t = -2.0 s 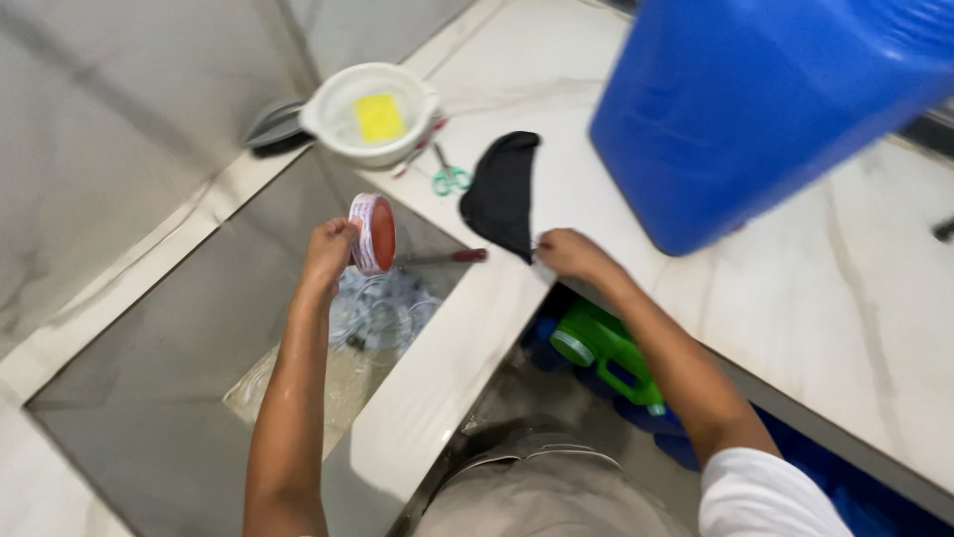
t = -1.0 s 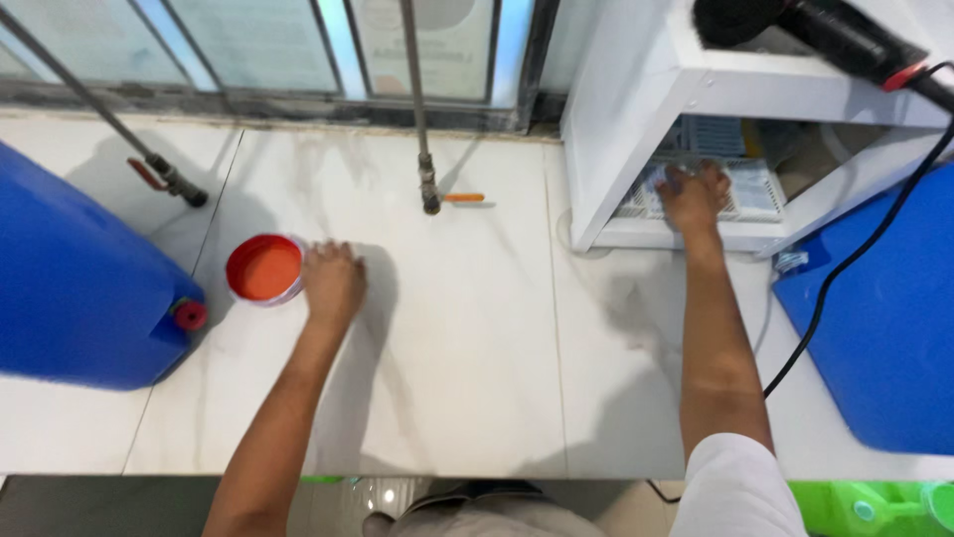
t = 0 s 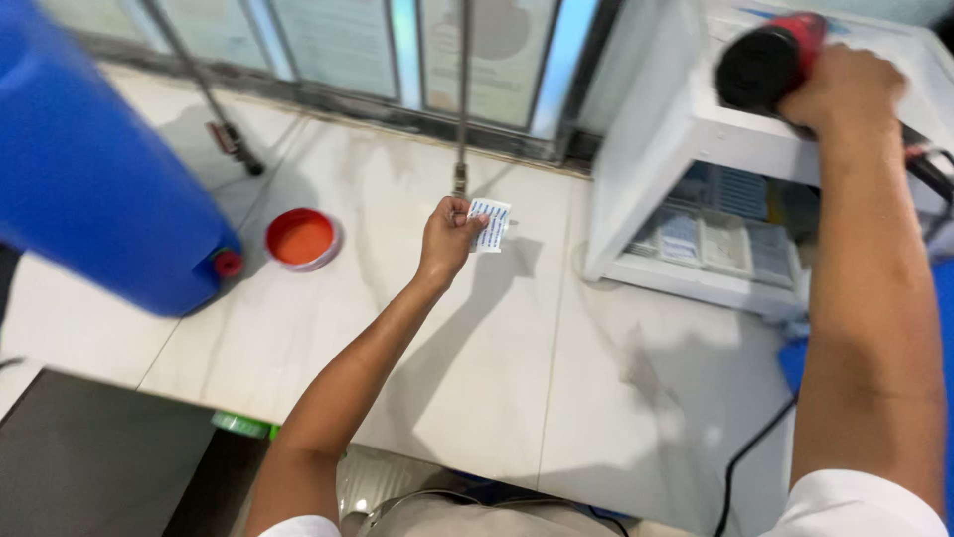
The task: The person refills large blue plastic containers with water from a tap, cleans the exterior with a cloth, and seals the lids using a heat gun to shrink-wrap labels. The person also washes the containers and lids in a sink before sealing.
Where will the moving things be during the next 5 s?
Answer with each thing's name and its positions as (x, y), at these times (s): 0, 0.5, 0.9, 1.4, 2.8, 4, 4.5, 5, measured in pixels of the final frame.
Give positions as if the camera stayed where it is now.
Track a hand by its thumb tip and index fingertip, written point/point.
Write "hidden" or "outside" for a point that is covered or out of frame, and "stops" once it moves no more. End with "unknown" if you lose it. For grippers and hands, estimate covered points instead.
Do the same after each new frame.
red and black heat gun: (790, 72) (669, 187) (381, 223) (351, 247) (335, 276) (328, 279) (323, 274) (617, 220)
small printed shrink seal: (489, 225) (320, 253) (231, 271) (244, 265) (259, 270) (268, 270) (253, 270) (253, 270)
left hand: (485, 215)/(476, 212) (325, 248)/(315, 263) (264, 287)/(249, 267) (285, 287)/(272, 269) (258, 275)/(270, 264) (260, 274)/(276, 265) (249, 280)/(265, 265) (402, 262)/(407, 244)
right hand: (774, 117)/(818, 87) (693, 136)/(685, 124) (418, 257)/(404, 239) (395, 282)/(388, 261) (376, 307)/(374, 303) (365, 302)/(367, 308) (363, 299)/(359, 302) (617, 276)/(597, 253)

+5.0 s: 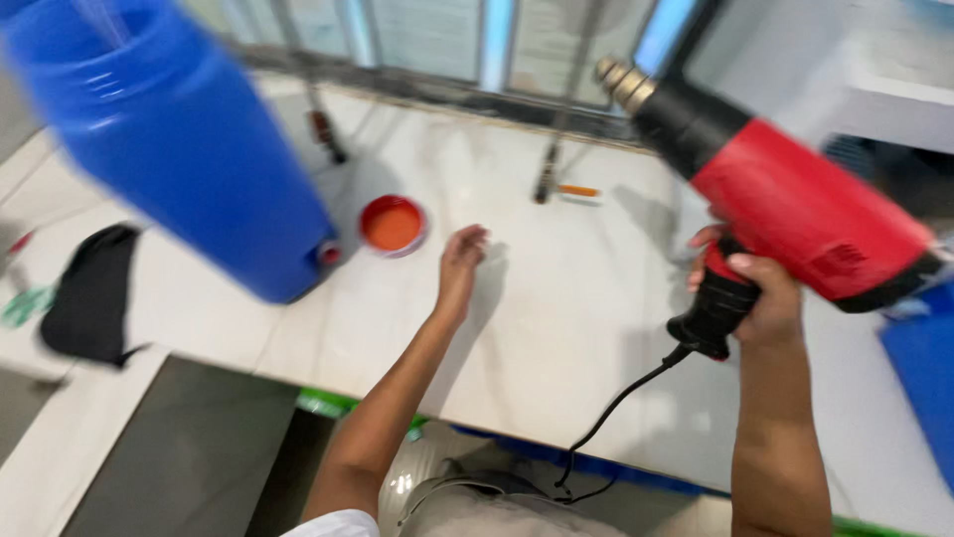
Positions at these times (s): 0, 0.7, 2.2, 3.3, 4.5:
red and black heat gun: (775, 201) outside outside outside outside
left hand: (478, 246)/(482, 227) (847, 246)/(844, 227) outside outside outside
right hand: (740, 263)/(711, 237) outside (421, 5)/(401, 21) outside outside

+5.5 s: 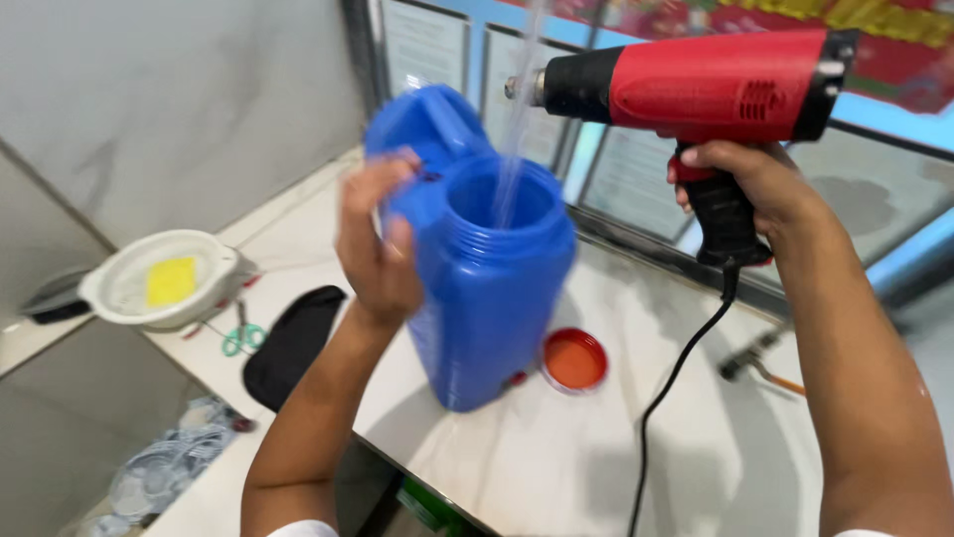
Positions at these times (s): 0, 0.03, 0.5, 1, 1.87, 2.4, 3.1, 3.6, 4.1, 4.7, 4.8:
black and blue cloth: (291, 346) (291, 346) (291, 346) (291, 346) (309, 343) outside outside outside (22, 379) (95, 401) (107, 406)
red and black heat gun: (708, 92) (731, 112) outside hidden hidden hidden hidden hidden hidden hidden hidden
left hand: (408, 212)/(412, 173) (452, 245)/(457, 208) (856, 394)/(871, 383) (753, 397)/(770, 365) (309, 332)/(303, 333) outside outside outside/(14, 414) (62, 360)/(100, 361) (174, 398)/(174, 407) (181, 409)/(177, 422)
right hand: (696, 158)/(686, 147) (717, 177)/(707, 162) outside outside (323, 347)/(334, 333) (45, 343)/(56, 324) outside outside (2, 350)/(23, 344) (58, 382)/(95, 388) (74, 385)/(106, 389)

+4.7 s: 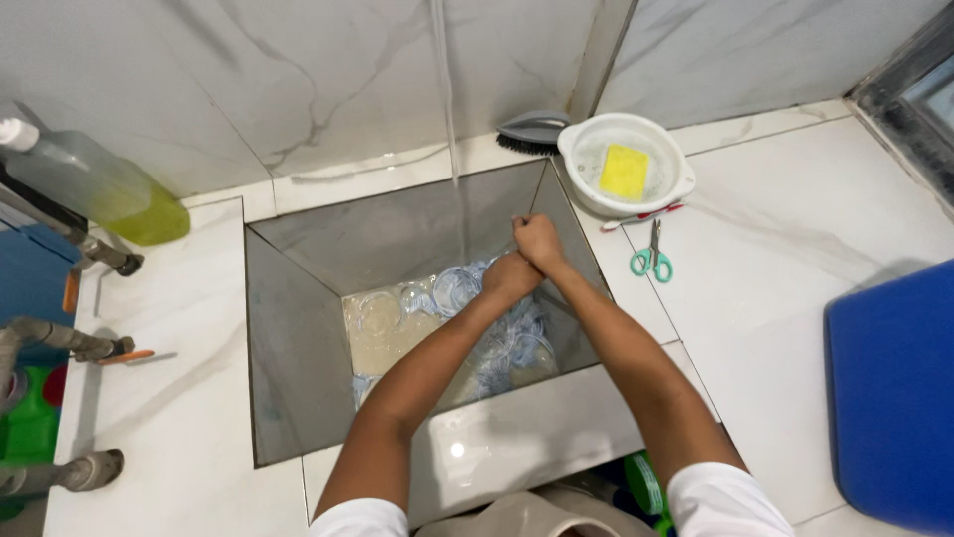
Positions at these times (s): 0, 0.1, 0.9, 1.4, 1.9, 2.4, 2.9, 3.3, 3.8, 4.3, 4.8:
black and blue cloth: (520, 239) (522, 247) (692, 307) (816, 318) (873, 407) outside outside outside outside outside outside
left hand: (548, 263)/(537, 268) (546, 275)/(530, 279) (708, 239)/(736, 242) (790, 287)/(765, 236) (807, 353)/(813, 321) (765, 297)/(761, 294) (794, 319)/(795, 320) (798, 319)/(801, 319) (783, 338)/(787, 343) (757, 331)/(762, 334) (944, 410)/(939, 373)
right hand: (505, 206)/(514, 222) (510, 214)/(517, 228) (720, 286)/(715, 266) (771, 341)/(774, 313) (858, 353)/(816, 320) outside outside outside outside (887, 517)/(929, 515) outside

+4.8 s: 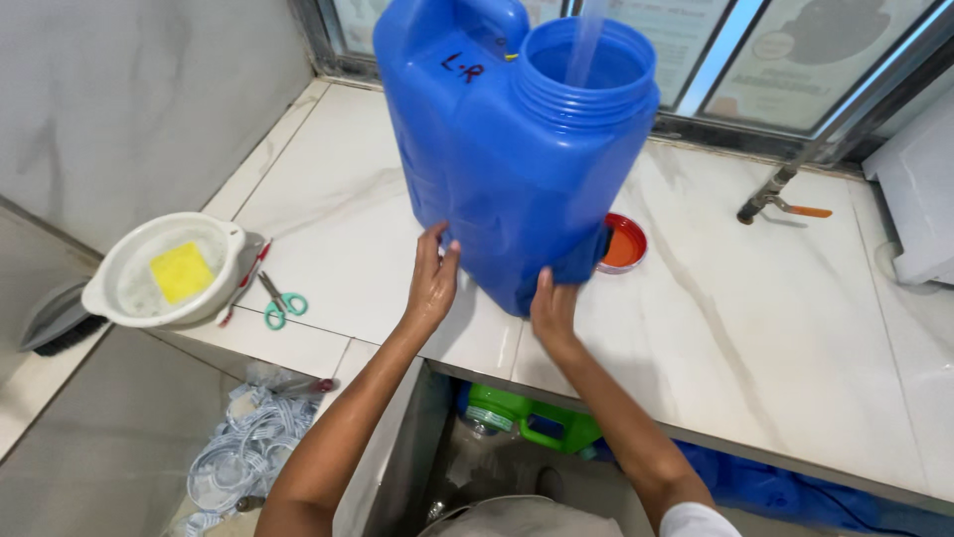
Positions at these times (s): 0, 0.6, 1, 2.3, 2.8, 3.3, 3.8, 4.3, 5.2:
black and blue cloth: (566, 270) (606, 167) (568, 223) hidden (564, 253) (526, 263) (500, 273) (458, 110) (391, 27)
left hand: (455, 241)/(446, 219) (459, 211)/(420, 182) (447, 219)/(405, 187) (417, 263)/(417, 240) (439, 220)/(399, 190) (480, 316)/(454, 282) (496, 285)/(478, 250) (485, 118)/(463, 76) (404, 49)/(377, 18)
right hand: (548, 263)/(574, 236) (600, 170)/(588, 158) (577, 184)/(546, 178) (470, 132)/(438, 135) (566, 209)/(536, 221) (483, 288)/(481, 257) (503, 314)/(490, 291) (622, 190)/(654, 145) (631, 205)/(670, 161)

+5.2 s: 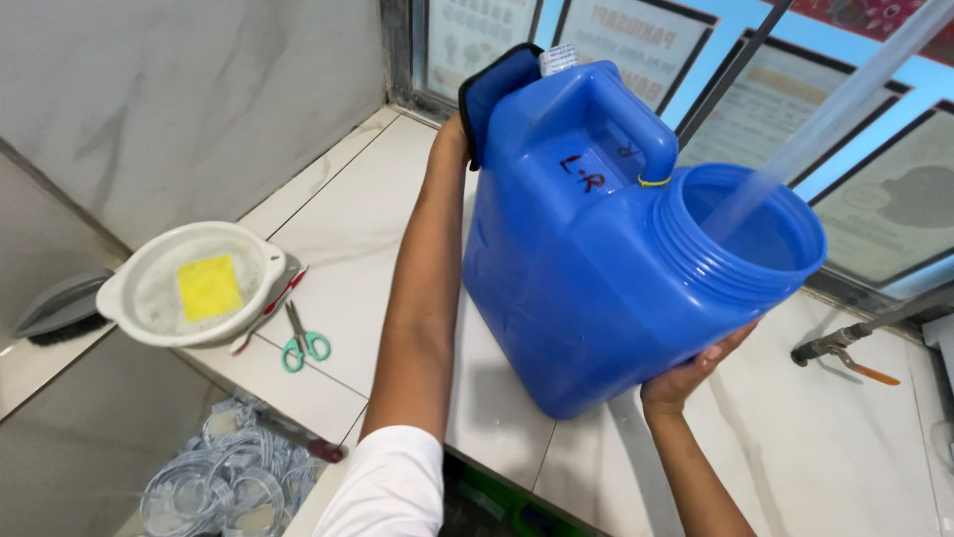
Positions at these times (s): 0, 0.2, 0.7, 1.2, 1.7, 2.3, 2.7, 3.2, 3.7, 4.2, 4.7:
red lid with printed seal band: (674, 363) (674, 363) (674, 363) (674, 363) (674, 363) (700, 424) (532, 464) (462, 392) (457, 428) (483, 433) (426, 435)
black and blue cloth: (493, 94) (470, 205) (501, 356) (707, 499) (833, 515) (702, 340) (598, 315) (641, 386) (566, 465) (700, 523) (555, 450)
left hand: (501, 118)/(481, 81) (491, 194)/(479, 172) (515, 352)/(497, 323) (659, 480)/(660, 475) (701, 446)/(687, 396) (696, 457)/(662, 371) (547, 500)/(497, 415) (481, 416)/(425, 355) (465, 458)/(427, 378) (490, 463)/(452, 381) (432, 466)/(399, 387)
right hand: (717, 352)/(760, 311) (721, 351)/(757, 311) (664, 346)/(711, 313) (759, 462)/(739, 446) (852, 472)/(884, 481) (667, 313)/(682, 290) (547, 301)/(547, 273) (601, 384)/(594, 359) (527, 442)/(551, 410) (651, 513)/(668, 477) (514, 456)/(514, 419)

